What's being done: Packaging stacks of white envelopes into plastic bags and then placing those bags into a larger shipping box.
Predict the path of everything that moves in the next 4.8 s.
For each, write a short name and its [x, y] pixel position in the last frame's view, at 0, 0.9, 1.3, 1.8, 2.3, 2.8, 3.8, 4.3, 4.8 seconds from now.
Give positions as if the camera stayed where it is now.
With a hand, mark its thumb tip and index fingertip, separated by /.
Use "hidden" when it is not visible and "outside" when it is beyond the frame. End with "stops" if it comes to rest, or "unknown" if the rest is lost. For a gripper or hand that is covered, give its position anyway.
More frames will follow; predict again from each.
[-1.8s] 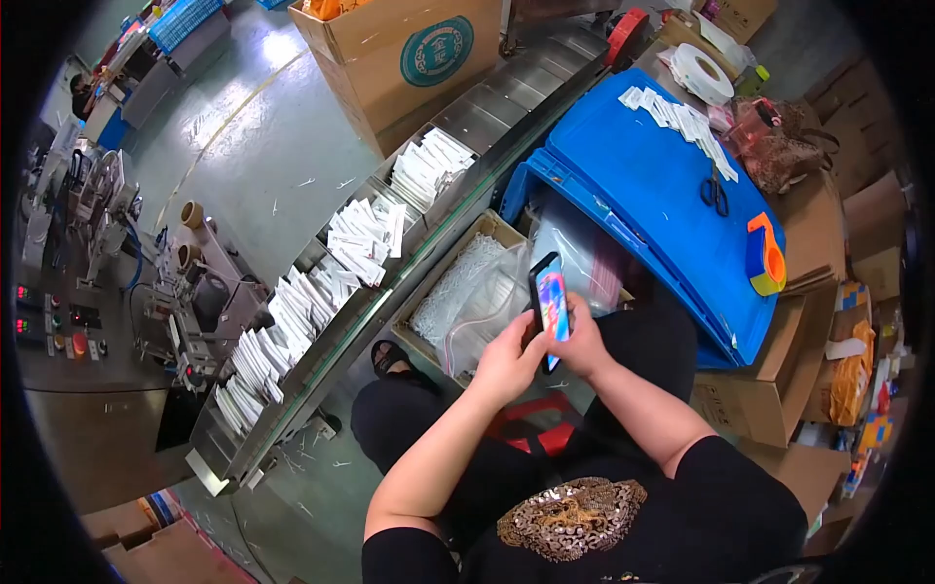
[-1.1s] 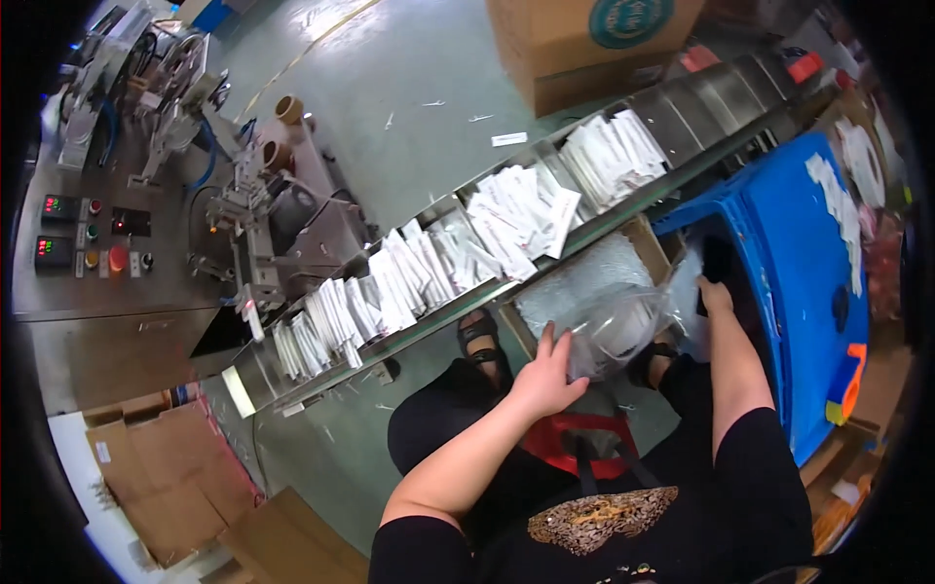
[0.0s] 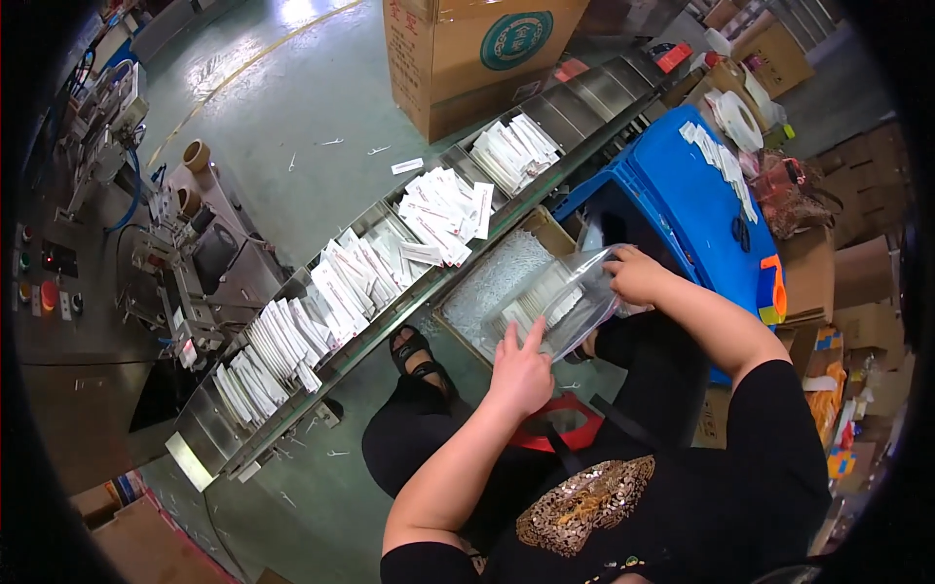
clear plastic bag: [558, 302] [564, 297] [562, 300] [559, 301] [561, 303] [576, 282] [527, 300] [526, 292] [532, 299]
stack of white envelopes: [514, 152] [509, 155] [496, 159] [492, 154] [492, 160] [523, 129] [527, 294] [536, 289] hidden
left hand: [550, 368]/[543, 364] [563, 351]/[556, 313] [555, 343]/[546, 303] [555, 342]/[552, 302] [553, 340]/[550, 303] [556, 326]/[537, 280] [507, 360]/[489, 310] [527, 361]/[512, 306] [526, 360]/[512, 307]
right hand: [620, 288]/[619, 282] [497, 166]/[523, 124] [481, 175]/[506, 133] [479, 165]/[500, 136] [486, 182]/[498, 138] [517, 140]/[525, 112] [499, 309]/[519, 261] [492, 338]/[504, 293] [522, 161]/[528, 160]

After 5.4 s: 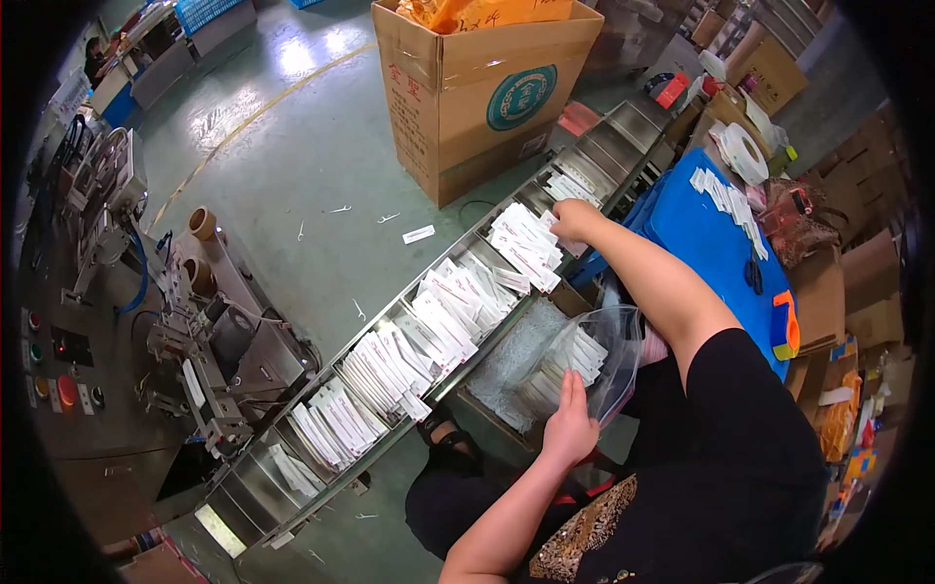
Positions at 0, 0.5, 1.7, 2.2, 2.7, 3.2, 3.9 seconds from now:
stack of white envelopes: [527, 242] [519, 252] [584, 250] [576, 355] hidden hidden hidden
left hand: [590, 418]/[574, 370] [587, 421]/[572, 373] [566, 400]/[537, 360] [583, 413]/[558, 369] [581, 417]/[555, 371] [583, 415]/[561, 369] [587, 416]/[567, 370]
right hand: [557, 225]/[557, 213] [499, 255]/[512, 204] [590, 254]/[583, 221] [541, 399]/[544, 362] [532, 252]/[532, 228] [508, 251]/[516, 221] [502, 254]/[507, 243]

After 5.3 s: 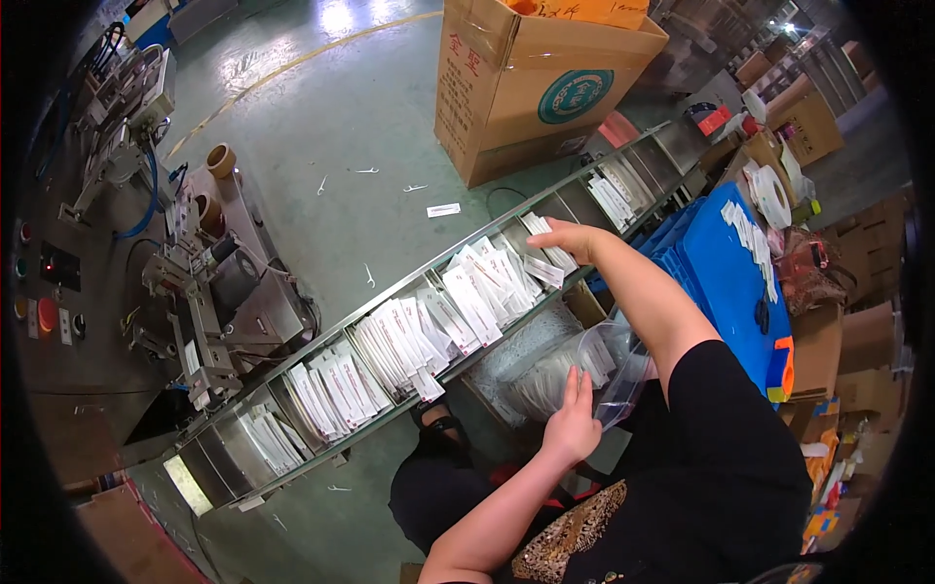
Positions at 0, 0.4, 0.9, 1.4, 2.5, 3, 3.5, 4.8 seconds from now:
clear plastic bag: hidden [583, 373] [583, 380] [578, 382] [542, 395] [545, 394] [570, 379] [582, 371]
stack of white envelopes: [549, 242] [589, 241] [585, 355] hidden hidden hidden hidden hidden
stack of white envelopes: [489, 286] [489, 286] [489, 286] [489, 286] [463, 301] [466, 291] [498, 270] [596, 357]
right hand: [531, 242]/[531, 227] [585, 247]/[580, 212] [577, 357]/[599, 320] [584, 319]/[583, 300] [450, 317]/[482, 244] [452, 300]/[478, 245] [499, 273]/[491, 246] [565, 385]/[570, 340]

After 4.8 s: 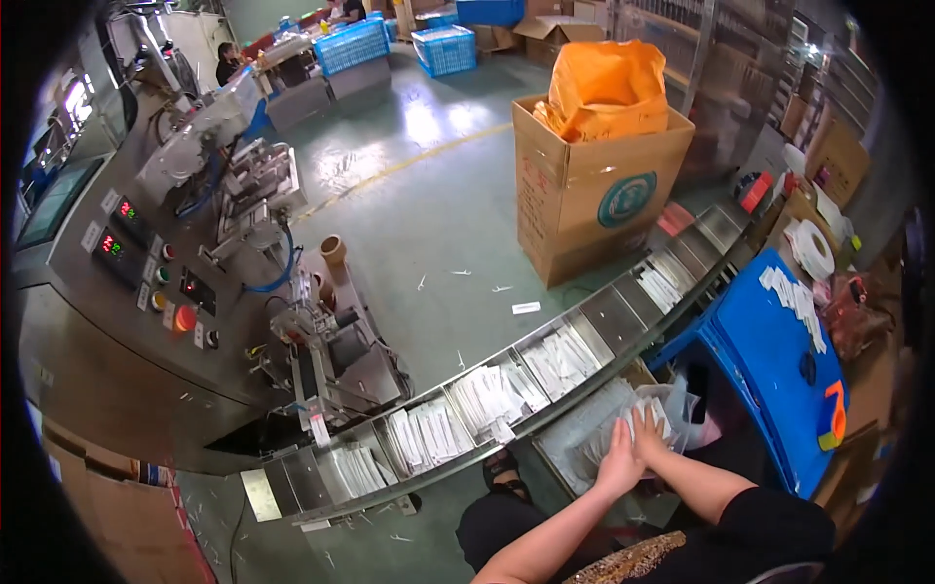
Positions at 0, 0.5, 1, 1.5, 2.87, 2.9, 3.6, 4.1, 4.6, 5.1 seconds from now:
clear plastic bag: [633, 429] [628, 440] [619, 440] [620, 441] [620, 443] [620, 443] [627, 437] [626, 432] stops
stack of white envelopes: [561, 361] [561, 361] [561, 361] [561, 361] [564, 363] [575, 366] [647, 422] [641, 421] [649, 410] [650, 409]
right hand: [622, 448]/[629, 409] [610, 399]/[614, 387] [574, 337]/[602, 307] [574, 333]/[579, 302] [562, 374]/[561, 340] [573, 375]/[569, 340] [644, 420]/[663, 385] [631, 422]/[636, 390] [614, 429]/[611, 418] [627, 422]/[624, 413]

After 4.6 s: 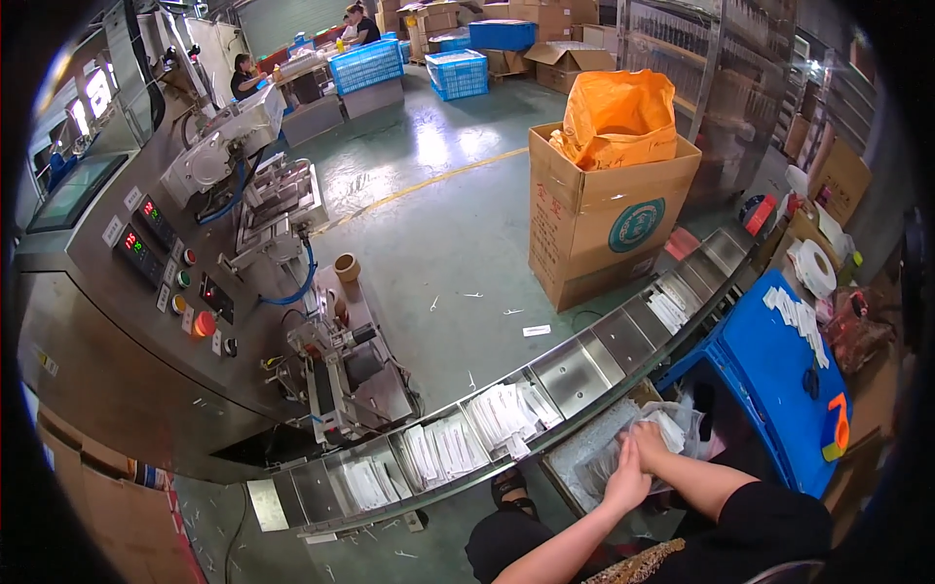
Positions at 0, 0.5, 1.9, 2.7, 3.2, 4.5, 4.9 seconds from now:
clear plastic bag: [640, 450] [641, 448] [611, 466] [646, 440] [654, 438] [656, 433] [634, 443]
stack of white envelopes: [508, 415] [508, 415] [508, 415] [502, 412] [505, 410] [508, 406] [534, 398]
left hand: [648, 475]/[633, 438] [647, 473]/[632, 436] [644, 474]/[638, 445] [656, 470]/[651, 452] [648, 463]/[647, 441] [656, 476]/[645, 448] [646, 474]/[638, 455]
right hand: [624, 450]/[622, 439] [638, 443]/[636, 435] [551, 382]/[565, 377] [510, 422]/[529, 386] [493, 410]/[530, 375] [500, 420]/[521, 374] [531, 402]/[542, 364]

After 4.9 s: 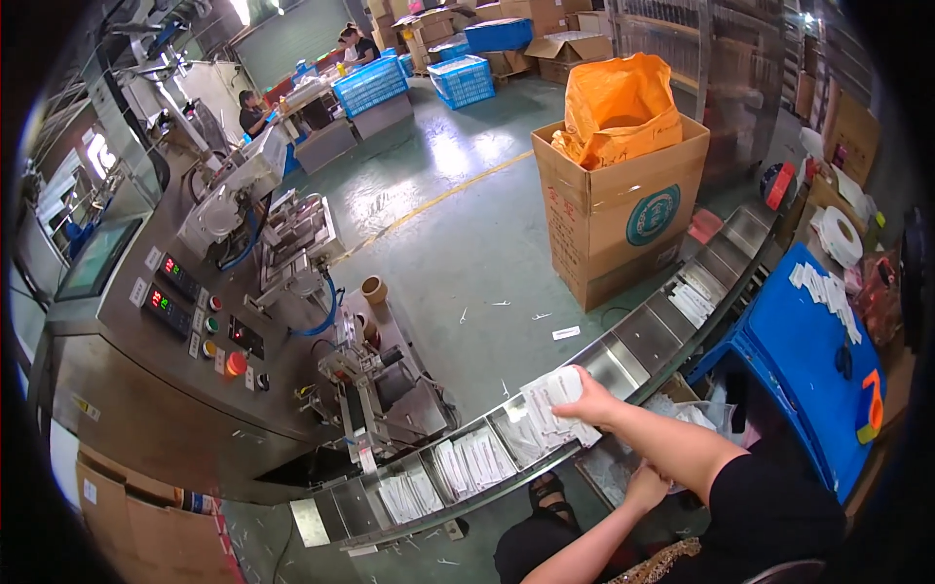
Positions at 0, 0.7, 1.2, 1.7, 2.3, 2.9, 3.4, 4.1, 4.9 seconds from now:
clear plastic bag: [665, 441] [676, 449] [678, 448] [679, 452] [685, 441] [677, 442] [683, 437] [686, 439] [685, 431]
stack of white envelopes: [561, 404] [683, 444] [680, 444] [682, 448] [696, 420] [691, 421] [705, 415] [693, 433] [693, 423]
left hand: [677, 473]/[670, 454] [669, 469]/[655, 434] [669, 476]/[658, 437] [674, 485]/[665, 445] [679, 477]/[666, 443] [688, 470]/[679, 446] [688, 470]/[687, 455] [672, 455]/[662, 433] [684, 475]/[672, 448]
right hand: [556, 409]/[567, 370] [693, 461]/[703, 413] [674, 456]/[695, 411] [677, 468]/[688, 415] [615, 427]/[612, 403] [560, 437]/[548, 418] [550, 405]/[554, 402] [509, 424]/[529, 415] [542, 436]/[536, 406]

